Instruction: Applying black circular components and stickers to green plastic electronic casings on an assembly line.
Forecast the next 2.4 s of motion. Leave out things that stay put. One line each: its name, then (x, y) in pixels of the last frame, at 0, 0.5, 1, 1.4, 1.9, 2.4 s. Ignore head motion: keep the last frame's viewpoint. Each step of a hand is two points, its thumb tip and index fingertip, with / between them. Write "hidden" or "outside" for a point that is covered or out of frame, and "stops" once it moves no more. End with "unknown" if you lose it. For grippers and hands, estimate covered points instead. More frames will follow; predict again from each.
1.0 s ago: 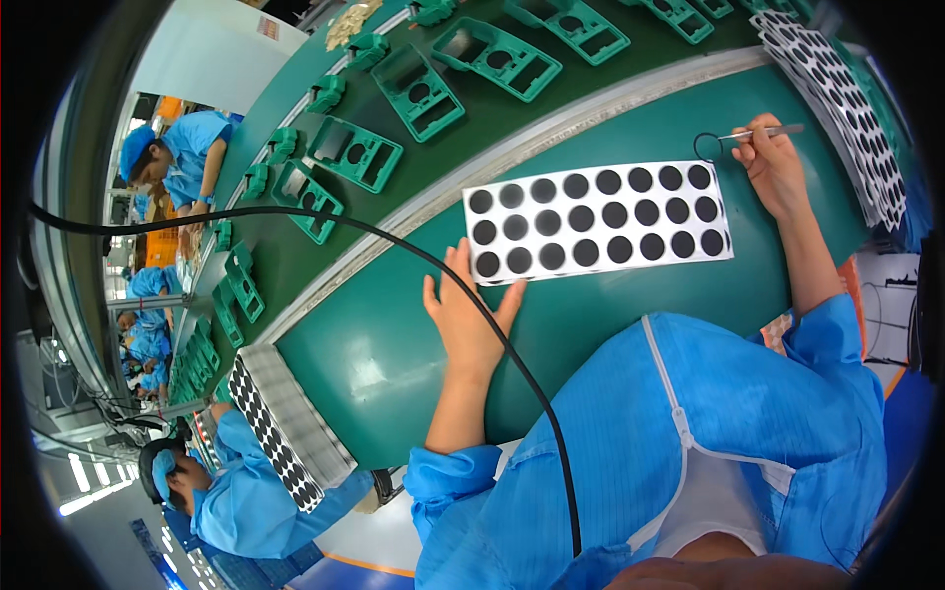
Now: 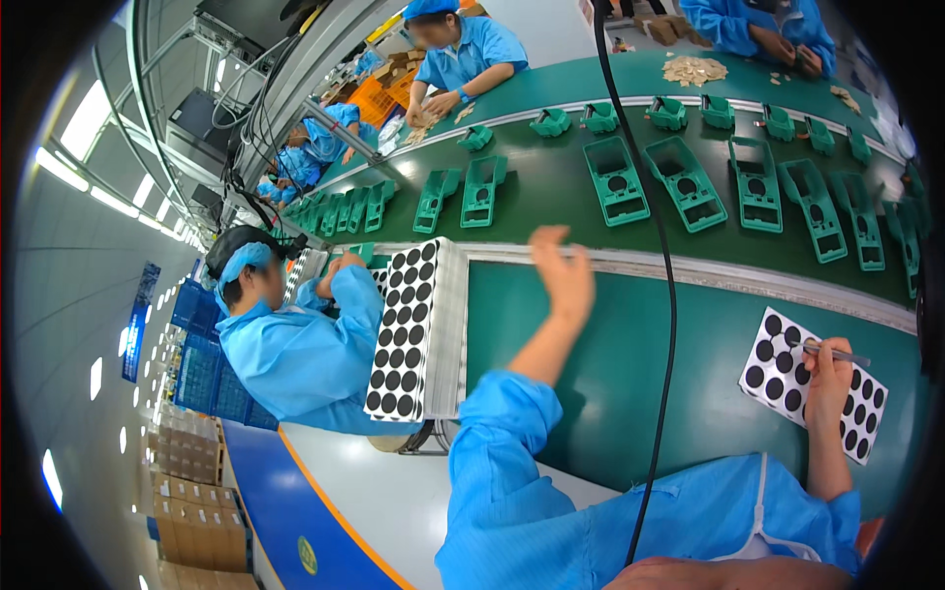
metal tweezers: (834, 353) (826, 366) (819, 371) (812, 353) (803, 366) (803, 342)
black ring sticker: (790, 338) (774, 361) (769, 361) (758, 345) (751, 351) (754, 356)
green plastic casing: (481, 192) (490, 181) (609, 177) stops
green plastic casing: (434, 201) (434, 201) (434, 201) (429, 211) (456, 193) (686, 280)
left hand: (577, 250)/(564, 229) (512, 206)/(491, 196) (552, 171)/(522, 161) (450, 224)/(429, 223) (480, 209)/(458, 200) (665, 320)/(660, 288)
right hand: (825, 344)/(823, 346) (814, 359)/(816, 361) (811, 365)/(814, 364) (798, 346)/(800, 347) (791, 362)/(793, 361) (792, 340)/(792, 344)

